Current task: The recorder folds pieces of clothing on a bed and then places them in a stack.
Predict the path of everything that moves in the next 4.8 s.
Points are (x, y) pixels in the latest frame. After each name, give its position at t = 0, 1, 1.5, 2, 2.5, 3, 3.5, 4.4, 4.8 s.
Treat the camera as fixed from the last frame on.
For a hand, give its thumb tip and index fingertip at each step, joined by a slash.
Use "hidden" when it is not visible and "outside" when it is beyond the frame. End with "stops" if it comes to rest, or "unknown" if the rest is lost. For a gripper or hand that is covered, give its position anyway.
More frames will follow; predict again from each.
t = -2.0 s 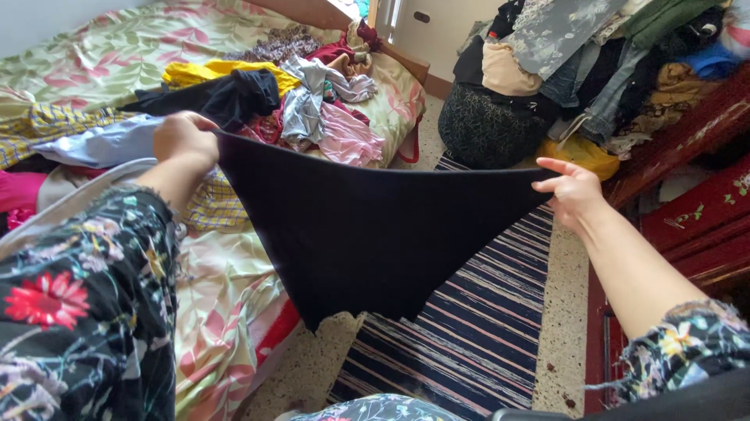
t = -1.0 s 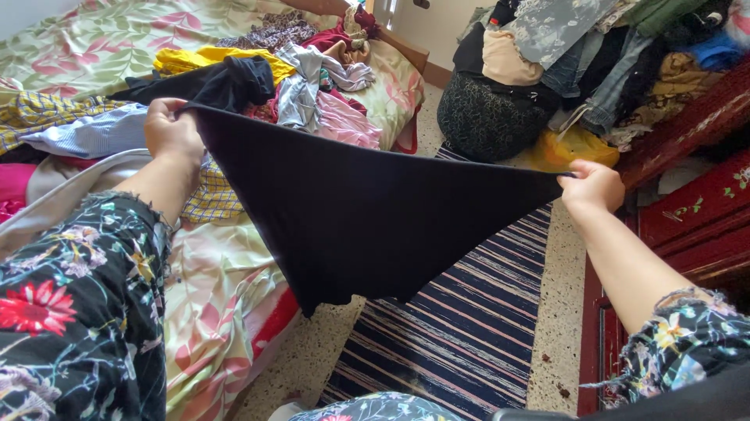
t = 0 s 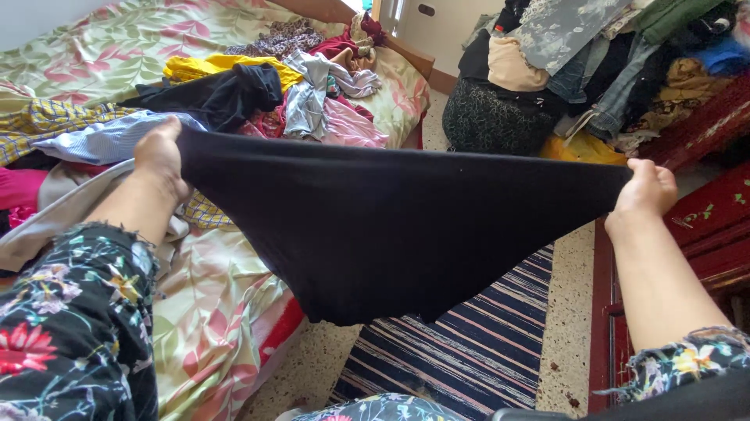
black garment: (384, 222) (374, 250) (369, 256) (366, 285) (377, 281) (410, 250) (413, 241) (390, 238) (382, 261)
left hand: (173, 111)/(188, 117) (330, 143)/(331, 149) (379, 162)/(379, 170) (388, 183)/(386, 195) (398, 190)/(400, 187) (376, 254)/(376, 245) (333, 216)/(339, 209) (321, 162)/(333, 166) (332, 176)/(340, 180)
right hand: (633, 160)/(640, 169) (439, 186)/(450, 162) (377, 200)/(395, 173) (373, 217)/(386, 200) (407, 198)/(396, 193) (472, 152)/(464, 149) (496, 152)/(490, 151) (499, 180)/(468, 184) (470, 189)/(454, 194)

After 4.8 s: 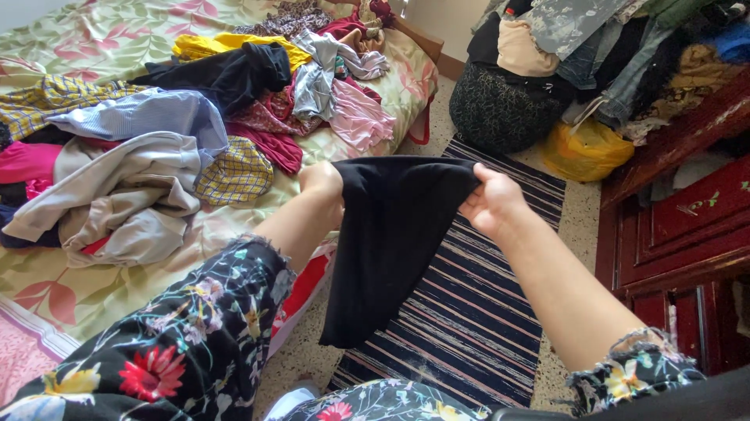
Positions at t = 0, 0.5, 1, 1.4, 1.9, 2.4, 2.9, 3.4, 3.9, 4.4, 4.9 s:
black garment: (389, 234) (384, 244) (373, 258) (364, 269) (371, 235) (382, 222) (387, 230) (382, 229) (374, 223) (368, 224) (360, 224)
left hand: (342, 149)/(350, 154) (371, 170)/(375, 173) (387, 166)/(389, 166) (387, 152)/(390, 161) (352, 186)/(354, 189) (373, 177)/(367, 155) (370, 177)/(367, 170) (377, 175)/(359, 161) (378, 180)/(381, 171) (381, 152)/(392, 160) (389, 140)/(401, 153)
right hand: (478, 165)/(461, 170) (411, 171)/(403, 172) (382, 183)/(377, 170) (387, 171)/(371, 178) (418, 149)/(407, 153) (435, 145)/(420, 143) (442, 161)/(442, 163) (436, 148)/(423, 145) (419, 128)/(403, 135) (422, 134)/(415, 140) (416, 141)/(391, 142)

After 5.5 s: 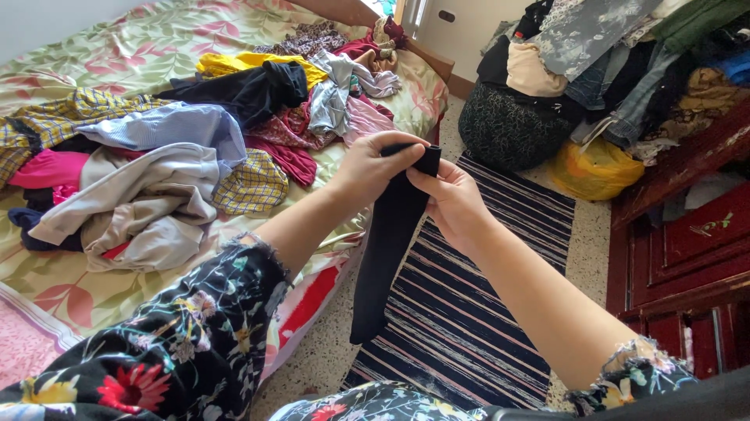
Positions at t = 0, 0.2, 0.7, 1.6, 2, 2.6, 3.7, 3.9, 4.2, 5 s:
black garment: (387, 240) (397, 238) (405, 230) (378, 265) (390, 251) (382, 255) (398, 257) (396, 259) (412, 263) (434, 248)
left hand: (422, 152)/(425, 148) (418, 161)/(410, 146) (421, 206)/(424, 212) (394, 196)/(364, 173) (398, 227)/(382, 190) (400, 194)/(403, 187) (395, 187)/(395, 211) (393, 190)/(393, 215) (410, 201)/(410, 217) (398, 199)/(391, 200)
right hand: (413, 172)/(412, 162) (421, 165)/(420, 158) (442, 137)/(432, 143) (394, 236)/(398, 217) (395, 221)/(401, 212) (412, 211)/(409, 204) (405, 217)/(425, 175) (407, 259)/(425, 175) (429, 258)/(440, 213) (454, 208)/(453, 201)

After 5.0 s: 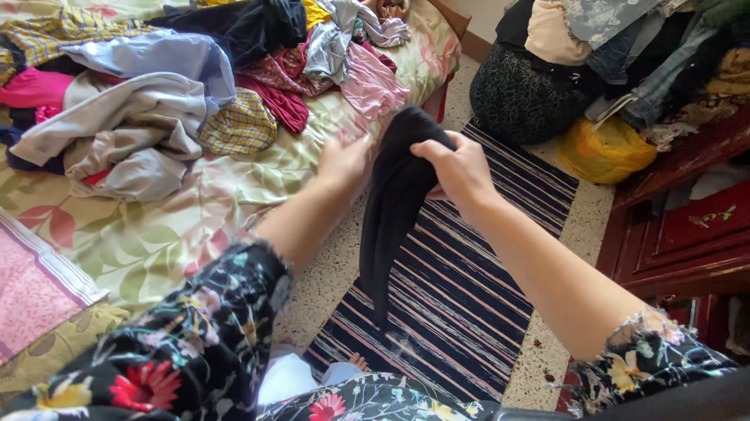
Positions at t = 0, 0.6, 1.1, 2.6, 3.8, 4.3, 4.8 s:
black garment: (396, 187) (352, 116) (323, 139) (330, 140) (337, 173) (352, 207) (353, 183)
left hand: (370, 138)/(365, 140) (308, 132)/(352, 133) (297, 114)/(329, 115) (274, 91)/(341, 134) (368, 194)/(351, 145) (342, 143)/(353, 153) (316, 116)/(365, 158)
right hand: (419, 145)/(423, 141) (380, 92)/(354, 101) (351, 133)/(347, 146) (355, 104)/(325, 113) (365, 153)/(343, 159) (384, 159)/(361, 166) (392, 150)/(360, 153)

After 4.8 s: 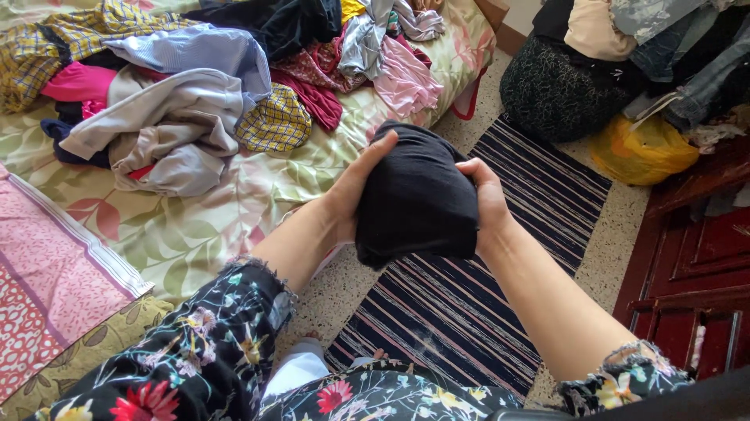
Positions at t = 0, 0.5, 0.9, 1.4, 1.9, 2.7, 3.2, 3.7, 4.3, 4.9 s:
black garment: (416, 196) (408, 169) (385, 179) (413, 194) (394, 219) (334, 212) (311, 196) (348, 200) (444, 300) outside
left hand: (387, 131)/(428, 172) (391, 133)/(410, 142) (362, 145)/(339, 146) (373, 165)/(381, 167) (365, 143)/(412, 197) (329, 161)/(314, 169) (307, 147)/(314, 160) (347, 156)/(337, 181) (463, 262)/(435, 248) outside
right hand: (457, 164)/(423, 166) (476, 159)/(427, 179) (434, 175)/(374, 204) (441, 177)/(415, 178) (422, 194)/(407, 194) (346, 181)/(339, 200) (324, 165)/(320, 183) (370, 169)/(358, 184) (489, 292)/(454, 285) outside

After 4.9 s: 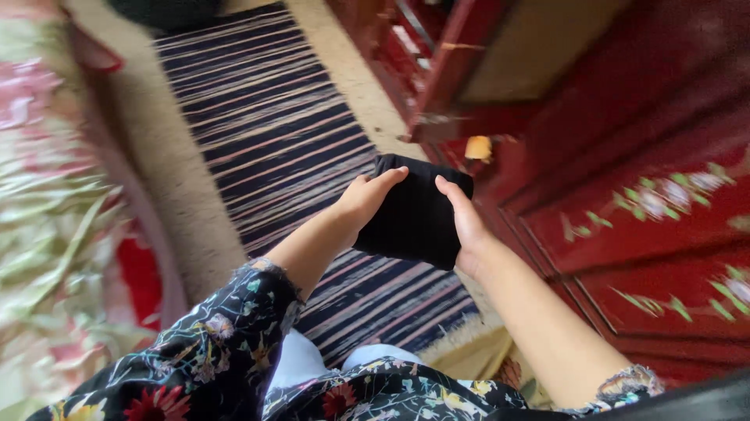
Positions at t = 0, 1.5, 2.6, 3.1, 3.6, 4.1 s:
black garment: (412, 214) (681, 377) outside outside outside outside
left hand: (404, 169)/(385, 188) outside/(698, 363) outside outside outside unknown
right hand: (440, 179)/(412, 191) outside/(696, 410) outside outside outside unknown

